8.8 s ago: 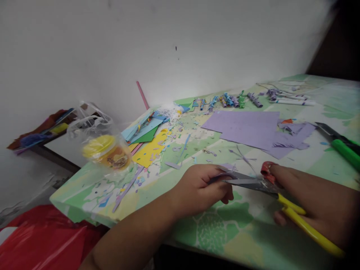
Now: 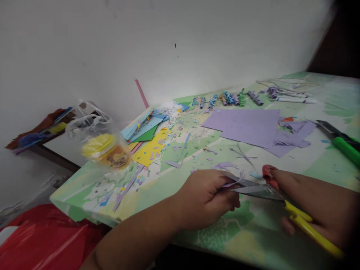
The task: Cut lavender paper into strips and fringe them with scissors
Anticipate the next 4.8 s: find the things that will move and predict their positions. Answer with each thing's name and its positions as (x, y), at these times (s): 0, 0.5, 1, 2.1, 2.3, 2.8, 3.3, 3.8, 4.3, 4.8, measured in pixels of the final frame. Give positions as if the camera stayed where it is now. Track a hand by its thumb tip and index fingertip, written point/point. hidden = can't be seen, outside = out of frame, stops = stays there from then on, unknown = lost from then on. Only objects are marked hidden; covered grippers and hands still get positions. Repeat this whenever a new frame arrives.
left hand: (235, 192)/(237, 210) (236, 192)/(236, 213) (236, 194)/(237, 215) (234, 196)/(236, 212) (235, 197)/(236, 212) (236, 192)/(236, 215) (235, 193)/(242, 209) (240, 196)/(243, 214) stops

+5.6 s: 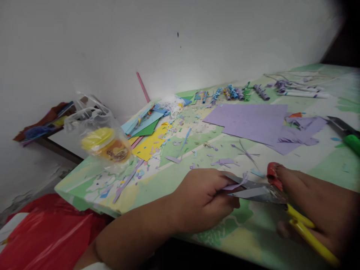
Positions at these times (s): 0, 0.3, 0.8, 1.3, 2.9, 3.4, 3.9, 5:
small piece of lavender paper: (235, 184) (233, 183) (234, 183) (233, 179) (229, 176) (228, 177) (228, 182) (230, 183)
left hand: (237, 196)/(239, 215) (237, 197)/(239, 212) (235, 195)/(239, 213) (233, 191)/(235, 212) (242, 191)/(246, 198) (235, 192)/(239, 209) (234, 199)/(238, 218) (237, 204)/(241, 207)
right hand: (268, 204)/(256, 168) (276, 210)/(261, 176) (276, 209)/(263, 182) (274, 205)/(267, 186) unknown

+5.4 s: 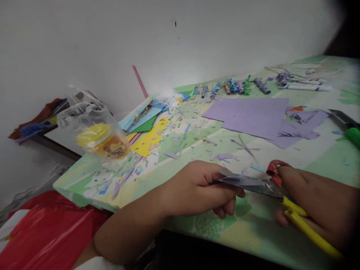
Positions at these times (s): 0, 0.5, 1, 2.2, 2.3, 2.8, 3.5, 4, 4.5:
scissors with yellow and red handles: (277, 191) (278, 189) (277, 189) (275, 187) (275, 185) (276, 181) stops
small piece of lavender paper: (231, 178) (227, 176) (229, 175) (231, 178) (229, 175) (227, 168) (231, 170) (230, 173) (228, 168)
left hand: (238, 198)/(241, 203) (241, 196)/(238, 207) (234, 194)/(239, 204) (240, 192)/(241, 201) (239, 188)/(239, 197) (234, 179)/(238, 193) (240, 181)/(242, 199) (244, 186)/(239, 194) (245, 178)/(236, 191)
right hand: (273, 200)/(268, 186) (277, 204)/(266, 180) (277, 206)/(266, 180) (270, 199)/(265, 183) (270, 199)/(264, 181) (272, 201)/(264, 178) (272, 198)/(261, 173) (274, 199)/(265, 180) (275, 200)/(266, 180)

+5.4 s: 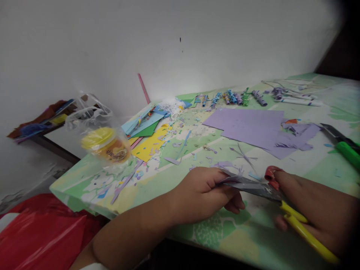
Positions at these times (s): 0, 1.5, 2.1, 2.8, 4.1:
scissors with yellow and red handles: (275, 194) (272, 190) (273, 185) (273, 188) (277, 197)
small piece of lavender paper: (229, 178) (224, 184) (225, 180) (227, 173) (227, 186)
left hand: (239, 190)/(244, 211) (251, 194)/(239, 196) (242, 185)/(237, 188) (242, 183)/(234, 192) (239, 200)/(238, 216)
right hand: (274, 209)/(261, 182) (269, 204)/(263, 187) (267, 199)/(266, 185) (269, 204)/(261, 181) (276, 216)/(266, 192)

